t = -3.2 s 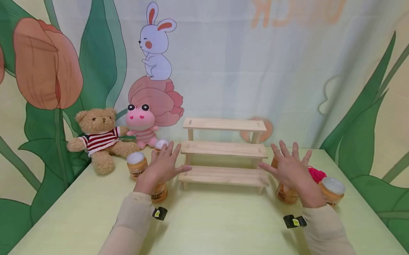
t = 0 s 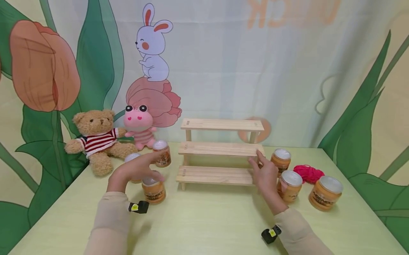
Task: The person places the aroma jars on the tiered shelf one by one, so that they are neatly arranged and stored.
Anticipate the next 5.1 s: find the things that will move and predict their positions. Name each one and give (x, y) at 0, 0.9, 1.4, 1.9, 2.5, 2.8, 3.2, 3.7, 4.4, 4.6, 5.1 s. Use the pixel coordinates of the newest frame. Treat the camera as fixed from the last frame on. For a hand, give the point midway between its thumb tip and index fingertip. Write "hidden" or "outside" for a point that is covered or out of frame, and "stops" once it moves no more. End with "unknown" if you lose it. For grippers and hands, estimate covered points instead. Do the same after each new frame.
orange aroma jar with white lid: (154, 188) (154, 188) (154, 188) (154, 188) (153, 187) (155, 186) (158, 178) (165, 167) (169, 164) (175, 157) (191, 124)
left hand: (170, 160) (166, 168) (165, 169) (163, 175) (160, 179) (163, 178) (165, 170) (171, 159) (176, 157) (180, 151) (195, 118)

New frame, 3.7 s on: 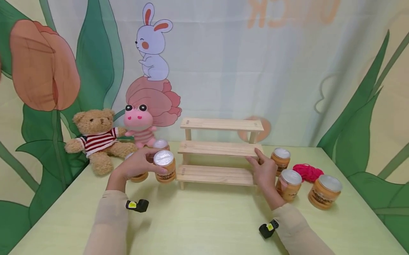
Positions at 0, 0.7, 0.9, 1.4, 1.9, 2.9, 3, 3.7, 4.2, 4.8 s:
orange aroma jar with white lid: (165, 166) (170, 163) (175, 156) (190, 123) (201, 117) (204, 112) stops
left hand: (171, 158) (176, 157) (181, 150) (195, 117) (204, 109) (203, 105) (202, 105) (168, 121) (143, 134) (143, 148)

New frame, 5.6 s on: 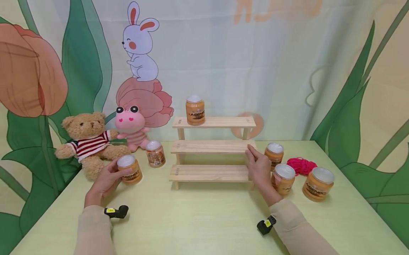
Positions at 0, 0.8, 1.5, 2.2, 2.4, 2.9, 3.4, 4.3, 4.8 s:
orange aroma jar with white lid: (130, 169) (136, 157) (170, 150) (205, 137) (215, 132) (225, 121) (229, 115) (229, 111) (229, 111)
left hand: (135, 159) (142, 147) (173, 141) (207, 128) (216, 123) (226, 112) (231, 108) (226, 104) (223, 111)

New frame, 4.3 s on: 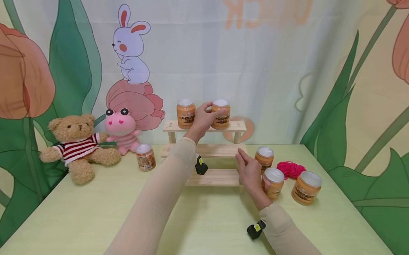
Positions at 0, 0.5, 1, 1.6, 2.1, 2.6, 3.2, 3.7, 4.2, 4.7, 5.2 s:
orange aroma jar with white lid: (146, 157) (146, 157) (146, 157) (146, 157) (145, 157) (145, 156) (144, 156) (145, 154) (142, 153) (142, 139) (160, 136)
left hand: (218, 107) (214, 114) (197, 134) (153, 138) (151, 152) (145, 149) (147, 151) (148, 150) (148, 150) (149, 136) (164, 133)

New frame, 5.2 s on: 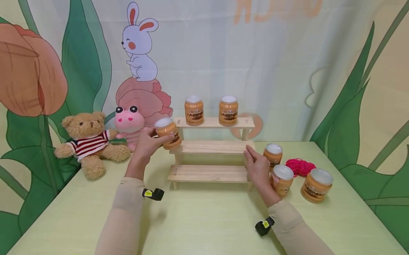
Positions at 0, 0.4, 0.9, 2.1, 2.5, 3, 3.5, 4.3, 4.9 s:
orange aroma jar with white lid: (168, 133) (183, 137) (191, 138) (196, 136) stops
left hand: (173, 131) (184, 134) (193, 135) (195, 134) (179, 130) (182, 140) (183, 146) stops

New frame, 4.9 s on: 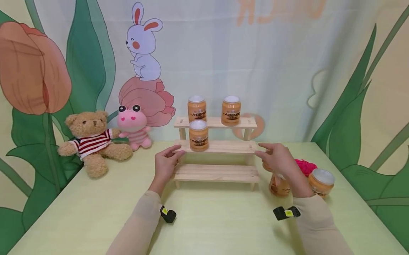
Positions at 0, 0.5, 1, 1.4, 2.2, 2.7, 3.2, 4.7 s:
orange aroma jar with white lid: (321, 184) (321, 184) (321, 184) (318, 186) (323, 159) (290, 152) (249, 154) (233, 137)
right hand: (253, 147) (297, 153) (309, 168) (309, 175) (317, 152) (283, 141) (244, 143) (233, 129)

